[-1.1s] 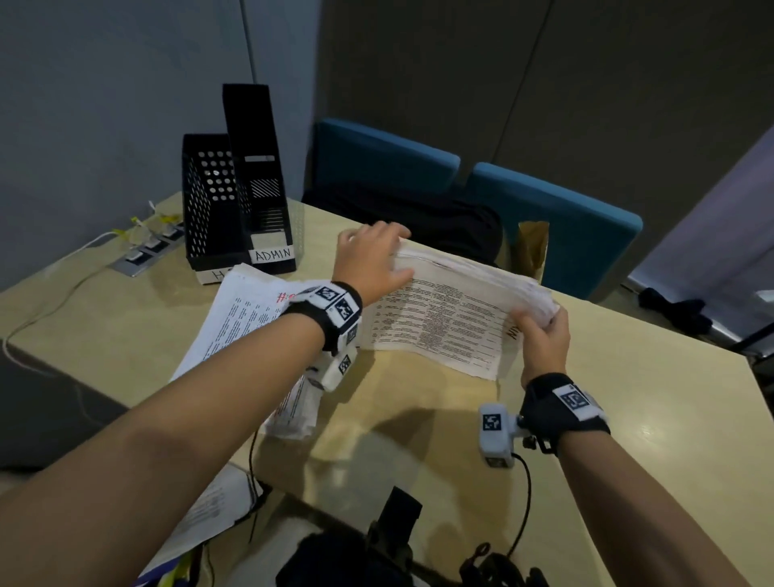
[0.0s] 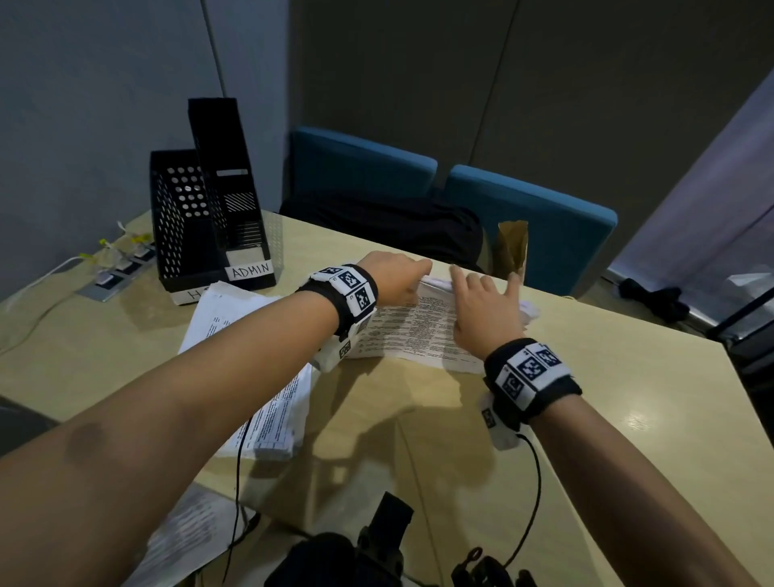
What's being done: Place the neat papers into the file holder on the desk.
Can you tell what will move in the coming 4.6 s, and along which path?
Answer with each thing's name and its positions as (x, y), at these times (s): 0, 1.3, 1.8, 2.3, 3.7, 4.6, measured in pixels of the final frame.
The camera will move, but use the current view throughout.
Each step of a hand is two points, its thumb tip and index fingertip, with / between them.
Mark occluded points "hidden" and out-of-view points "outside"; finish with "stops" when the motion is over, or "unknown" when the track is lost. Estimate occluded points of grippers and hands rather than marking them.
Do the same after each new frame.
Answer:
paper stack marked ADMIN: (429, 324) (432, 290) (381, 249) (243, 109) (172, 170) (172, 170)
paper stack marked HR in red: (248, 369) (248, 369) (248, 369) (248, 369) (248, 369) (221, 267)
left hand: (419, 292)/(416, 274) (381, 299)/(371, 280) (315, 245)/(318, 243) (201, 101)/(202, 78) (204, 241)/(204, 261) (199, 254)/(202, 235)
right hand: (460, 316)/(456, 267) (470, 306)/(479, 293) (436, 251)/(434, 248) (293, 165)/(282, 170) (318, 315)/(333, 314) (299, 275)/(299, 263)

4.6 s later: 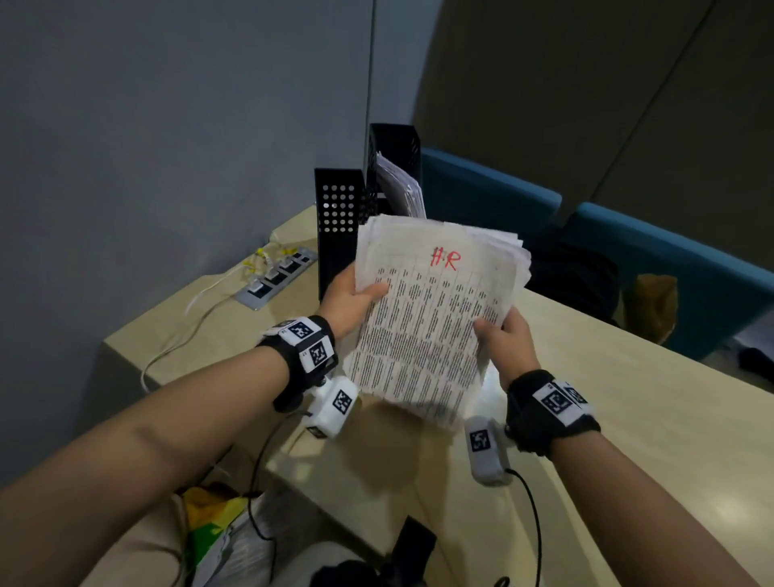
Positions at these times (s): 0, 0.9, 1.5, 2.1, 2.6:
paper stack marked HR in red: (432, 315) (396, 188) (372, 180) (359, 202) (354, 193)
left hand: (382, 287)/(382, 266) (338, 147)/(334, 151) (347, 145)/(344, 134) (372, 129)/(355, 159) (410, 187)/(378, 169)
right hand: (480, 324)/(478, 309) (443, 230)/(441, 231) (392, 240)/(395, 236) (367, 264)/(378, 257) (444, 321)/(446, 302)

